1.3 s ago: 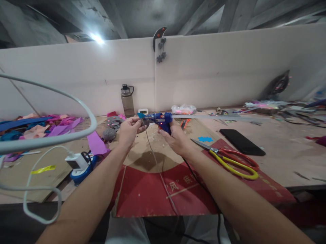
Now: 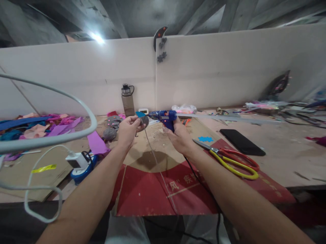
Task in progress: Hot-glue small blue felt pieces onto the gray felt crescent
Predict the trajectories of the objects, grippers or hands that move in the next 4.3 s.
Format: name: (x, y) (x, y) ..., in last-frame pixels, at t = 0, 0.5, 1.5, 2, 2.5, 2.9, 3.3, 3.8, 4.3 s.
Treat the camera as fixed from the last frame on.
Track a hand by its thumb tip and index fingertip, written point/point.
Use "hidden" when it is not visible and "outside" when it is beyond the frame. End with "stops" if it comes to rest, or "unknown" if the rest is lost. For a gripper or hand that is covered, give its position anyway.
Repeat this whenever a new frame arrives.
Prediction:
gray felt crescent with blue tip and trailing cord: (144, 121) (145, 121) (145, 121) (144, 120) (145, 120) (151, 122) (155, 126) stops
blue hot glue gun: (168, 118) (166, 119) (166, 119) (170, 117) (174, 126) (177, 133) hidden hidden hidden
left hand: (142, 118)/(141, 118) (143, 118)/(141, 119) (143, 118)/(141, 119) (142, 117)/(140, 118) (143, 119)/(141, 119) (148, 123)/(149, 122) (153, 124)/(151, 123) (154, 123)/(152, 124) (156, 125)/(156, 123)

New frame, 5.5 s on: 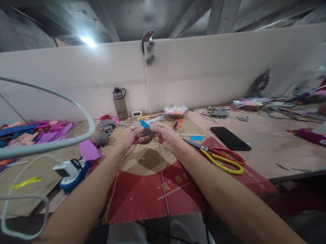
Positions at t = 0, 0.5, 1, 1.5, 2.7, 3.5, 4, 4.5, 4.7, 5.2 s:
gray felt crescent with blue tip and trailing cord: (146, 134) (146, 133) (146, 133) (146, 134) (147, 132) (141, 129) (138, 127) (136, 125) (131, 124) (125, 123)
blue hot glue gun: (166, 135) (166, 135) (166, 135) (166, 135) (166, 135) (166, 135) (166, 135) (160, 134) (162, 119) (165, 116)
left hand: (144, 128)/(145, 129) (142, 128)/(142, 127) (142, 127)/(144, 127) (143, 128)/(145, 128) (147, 129)/(148, 127) (141, 125)/(141, 125) (137, 123)/(137, 125) (133, 122)/(133, 123) (129, 121)/(130, 122) (127, 124)/(128, 122)
right hand: (150, 128)/(154, 129) (151, 126)/(151, 127) (152, 125)/(150, 125) (150, 126)/(150, 128) (151, 126)/(151, 131) (151, 128)/(151, 133) (160, 128)/(161, 132) (163, 139)/(163, 139) (162, 130)/(161, 125) (164, 126)/(162, 124)

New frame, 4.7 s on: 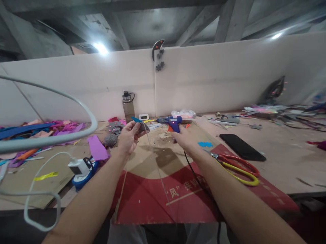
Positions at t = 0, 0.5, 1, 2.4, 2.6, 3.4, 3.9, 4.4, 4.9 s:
gray felt crescent with blue tip and trailing cord: (142, 126) (137, 125) (138, 127) (144, 125) (145, 126) (149, 128) (148, 131) (152, 133) (154, 131)
blue hot glue gun: (172, 123) (177, 120) (176, 122) (176, 121) (176, 122) (180, 131) (182, 137) stops
left hand: (140, 123)/(141, 124) (139, 126)/(140, 124) (140, 128)/(142, 126) (143, 123)/(142, 123) (142, 124)/(141, 123) (148, 126)/(148, 127) (150, 127)/(150, 127) (153, 129)/(148, 126) (159, 135)/(152, 128)

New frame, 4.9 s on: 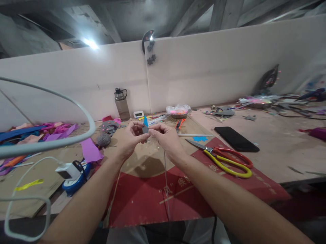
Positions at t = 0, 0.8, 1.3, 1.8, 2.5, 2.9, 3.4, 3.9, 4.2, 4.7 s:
gray felt crescent with blue tip and trailing cord: (145, 129) (147, 131) (151, 135) (153, 134) (152, 134) (150, 133) (141, 130) (129, 126) stops
left hand: (150, 134)/(143, 126) (149, 132)/(146, 124) (148, 131)/(147, 127) (150, 130)/(149, 128) (148, 128)/(148, 128) (148, 128)/(148, 129) (133, 122)/(133, 123) (119, 120)/(118, 122) (120, 121)/(119, 122) (122, 121)/(121, 123)
right hand: (150, 129)/(149, 132) (152, 129)/(148, 128) (153, 130)/(148, 129) (154, 131)/(148, 130) (153, 132)/(148, 131) (153, 132)/(153, 130) (150, 135)/(156, 137) (165, 123)/(166, 125) (164, 123)/(167, 126) (163, 125)/(167, 130)

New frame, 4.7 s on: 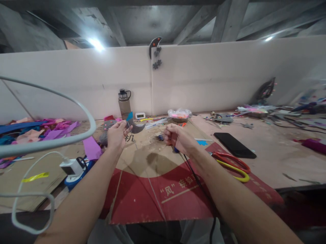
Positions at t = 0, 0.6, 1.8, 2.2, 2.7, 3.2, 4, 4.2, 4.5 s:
gray felt crescent with blue tip and trailing cord: (135, 127) (136, 128) (143, 131) (143, 131) (143, 132) (143, 131) (139, 127) stops
blue hot glue gun: (164, 139) hidden (156, 129) (158, 128) (158, 128) (160, 127) (167, 139) (173, 141) (173, 141)
left hand: (127, 120)/(126, 123) (128, 121)/(128, 123) (137, 124)/(137, 125) (137, 124)/(137, 125) (137, 123)/(137, 125) (137, 123)/(137, 125) (133, 122)/(133, 122) (136, 123)/(137, 123) (138, 124)/(138, 123)

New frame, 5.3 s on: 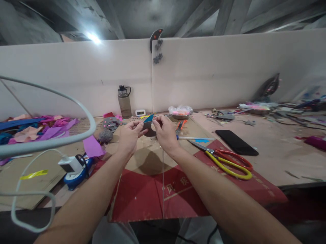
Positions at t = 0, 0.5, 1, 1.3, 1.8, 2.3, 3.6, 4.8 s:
gray felt crescent with blue tip and trailing cord: (149, 127) (150, 128) (150, 128) (149, 133) (146, 137) (152, 137) (150, 130) (140, 124)
left hand: (145, 122)/(144, 122) (145, 122)/(144, 123) (145, 122)/(144, 123) (145, 123)/(145, 124) (146, 124)/(146, 125) (152, 127)/(147, 125) (149, 128)/(149, 127) (137, 118)/(133, 120)
right hand: (155, 120)/(154, 123) (155, 119)/(152, 122) (152, 120)/(153, 124) (151, 123)/(153, 127) (148, 125)/(151, 128) (150, 123)/(151, 126) (154, 122)/(152, 125) (152, 128)/(149, 136)

